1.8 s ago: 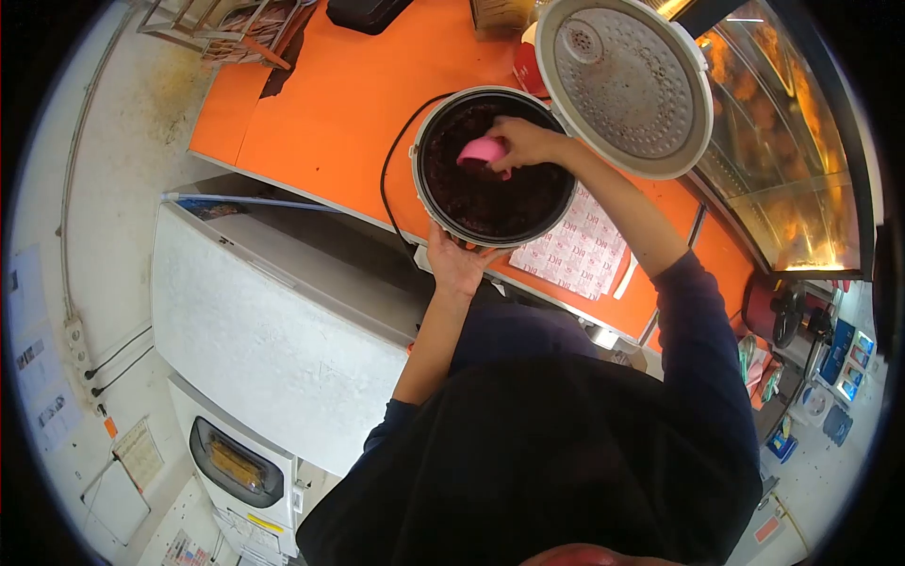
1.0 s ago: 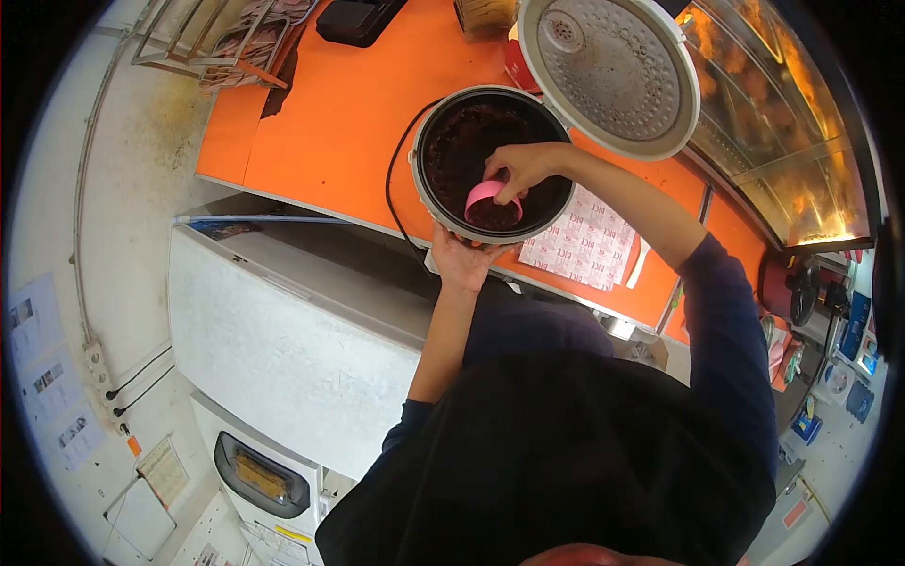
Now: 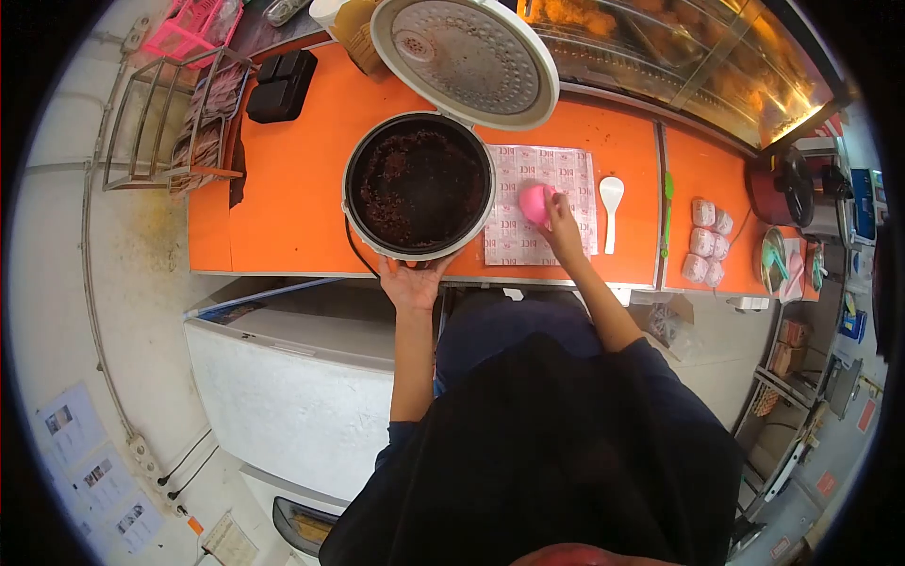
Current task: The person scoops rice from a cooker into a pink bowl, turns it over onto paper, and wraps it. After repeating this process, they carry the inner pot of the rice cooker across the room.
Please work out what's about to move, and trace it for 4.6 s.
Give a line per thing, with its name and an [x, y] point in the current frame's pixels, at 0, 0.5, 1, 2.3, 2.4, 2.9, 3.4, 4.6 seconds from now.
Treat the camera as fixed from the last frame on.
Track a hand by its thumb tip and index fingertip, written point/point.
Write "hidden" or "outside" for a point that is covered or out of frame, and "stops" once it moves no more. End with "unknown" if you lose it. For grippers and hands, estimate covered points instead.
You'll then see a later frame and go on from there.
small pink bowl: [537, 204] [422, 158] [394, 210] [383, 211] [383, 210] [420, 171] [387, 176] [576, 196]
left hand: [383, 249]/[404, 228] [363, 241]/[386, 225] [360, 240]/[393, 220] [360, 241]/[392, 224] [360, 241]/[392, 224] [307, 210]/[325, 183] [306, 195]/[334, 163] [305, 249]/[320, 238]
right hand: [539, 223]/[544, 188] [424, 186]/[434, 147] [399, 229]/[404, 208] [378, 206]/[388, 206] [377, 206]/[389, 206] [400, 163]/[415, 167] [384, 172]/[389, 175] [576, 210]/[589, 187]

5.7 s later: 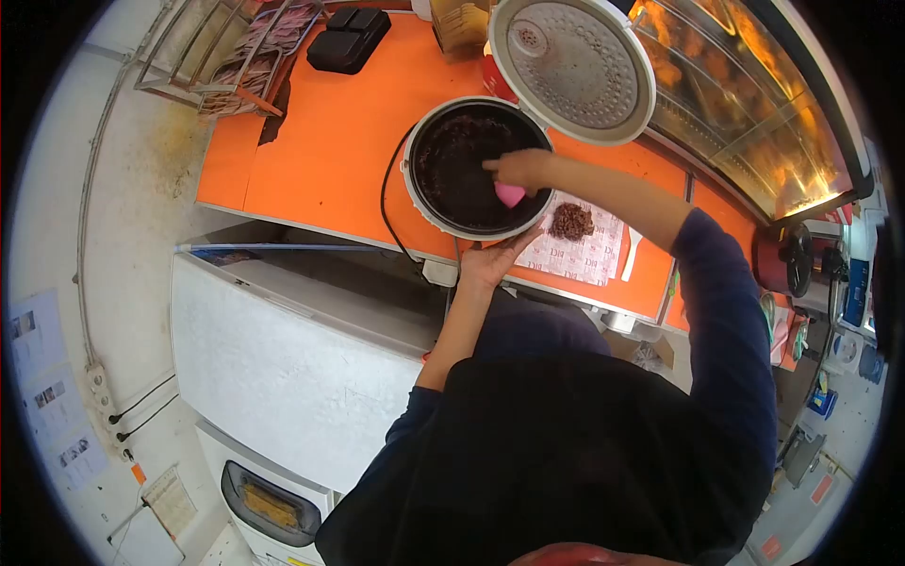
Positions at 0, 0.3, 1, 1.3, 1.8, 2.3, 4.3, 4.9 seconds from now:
small pink bowl: [509, 191] [503, 207] [524, 200] [610, 217] [641, 244] [671, 225] stops
left hand: [479, 224]/[522, 215] [484, 224]/[515, 208] [478, 259]/[504, 259] [516, 259]/[517, 262] [537, 240]/[516, 221] [523, 240]/[515, 223] [492, 253]/[482, 245] [535, 237]/[518, 222]
right hand: [533, 192]/[506, 183] [509, 206]/[498, 195] [526, 178]/[519, 182] [614, 214]/[605, 216] [639, 242]/[651, 247] [690, 264]/[683, 267] [809, 294]/[812, 288] [600, 243]/[620, 240]

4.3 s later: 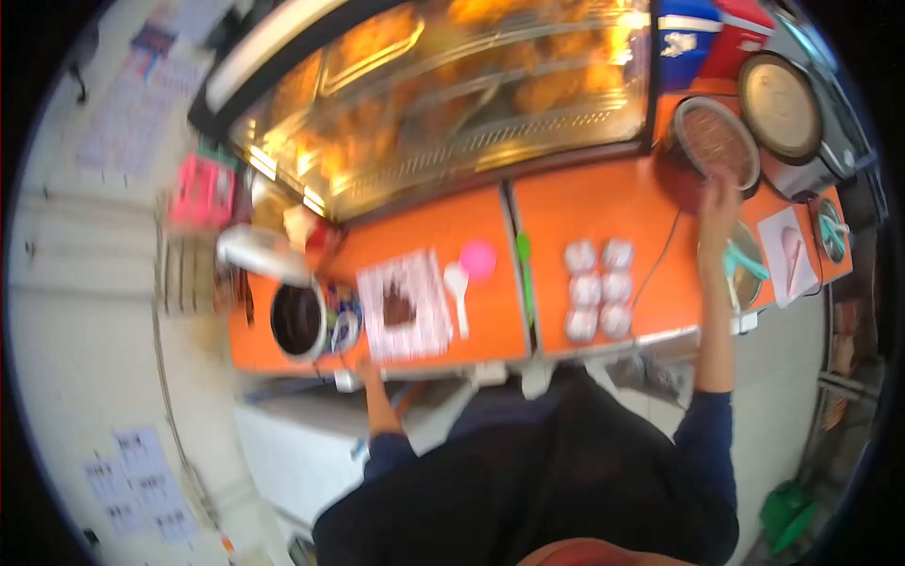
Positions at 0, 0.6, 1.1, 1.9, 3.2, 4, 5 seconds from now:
pink printed wrapping paper sheet: [404, 304] [402, 308] [407, 311] [536, 284] [773, 151] [448, 348] [407, 315]
black lid of red rice cooker: [781, 108] [781, 108] [781, 108] [781, 108] [781, 108] [728, 126] [710, 147]
left hand: [370, 355]/[365, 352] [375, 336]/[361, 331] [385, 338]/[377, 326] [473, 286]/[474, 281] [754, 174]/[758, 175] [397, 345]/[399, 332] [268, 341]/[268, 339]
right hand: [711, 186]/[713, 171] [421, 317]/[439, 304] [430, 309]/[441, 297] [585, 285]/[591, 290] [795, 110]/[804, 106] [723, 152]/[729, 118] [322, 306]/[323, 301]

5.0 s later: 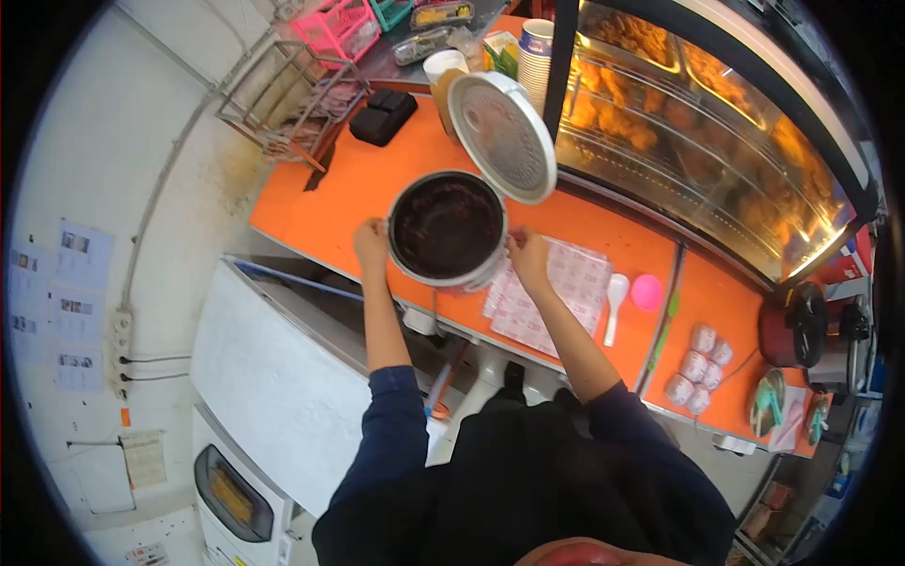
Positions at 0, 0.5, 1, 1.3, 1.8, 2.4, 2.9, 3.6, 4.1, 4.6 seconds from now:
black inner pot of rice cooker: [447, 226] [447, 225] [420, 268] [478, 493] outside outside outside outside outside outside
left hand: [376, 225]/[376, 223] [386, 215]/[385, 219] [321, 283]/[330, 270] [396, 526]/[398, 508] outside outside outside outside outside outside
right hand: [510, 238]/[511, 232] [508, 235]/[508, 233] [528, 288]/[522, 280] [568, 471]/[559, 467] outside outside outside outside outside outside

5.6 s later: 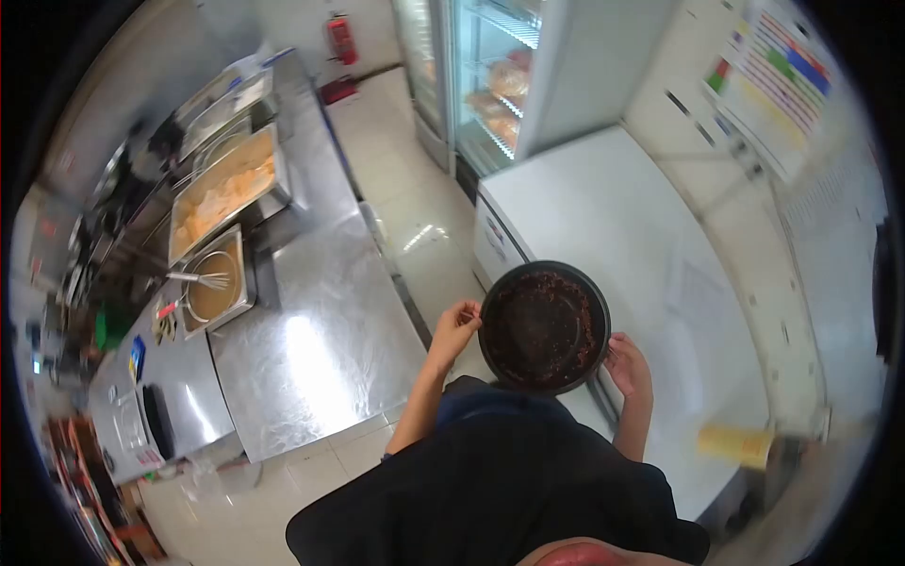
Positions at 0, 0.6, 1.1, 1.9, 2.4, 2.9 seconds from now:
black inner pot of rice cooker: [544, 328] [423, 181] [370, 74] [345, 10] outside outside
left hand: [478, 321]/[482, 312] [386, 214]/[381, 210] [337, 84]/[334, 84] [325, 18]/[326, 16] outside outside
right hand: [614, 340]/[613, 335] [468, 148]/[467, 149] [411, 61]/[411, 62] [369, 4]/[369, 4] outside outside

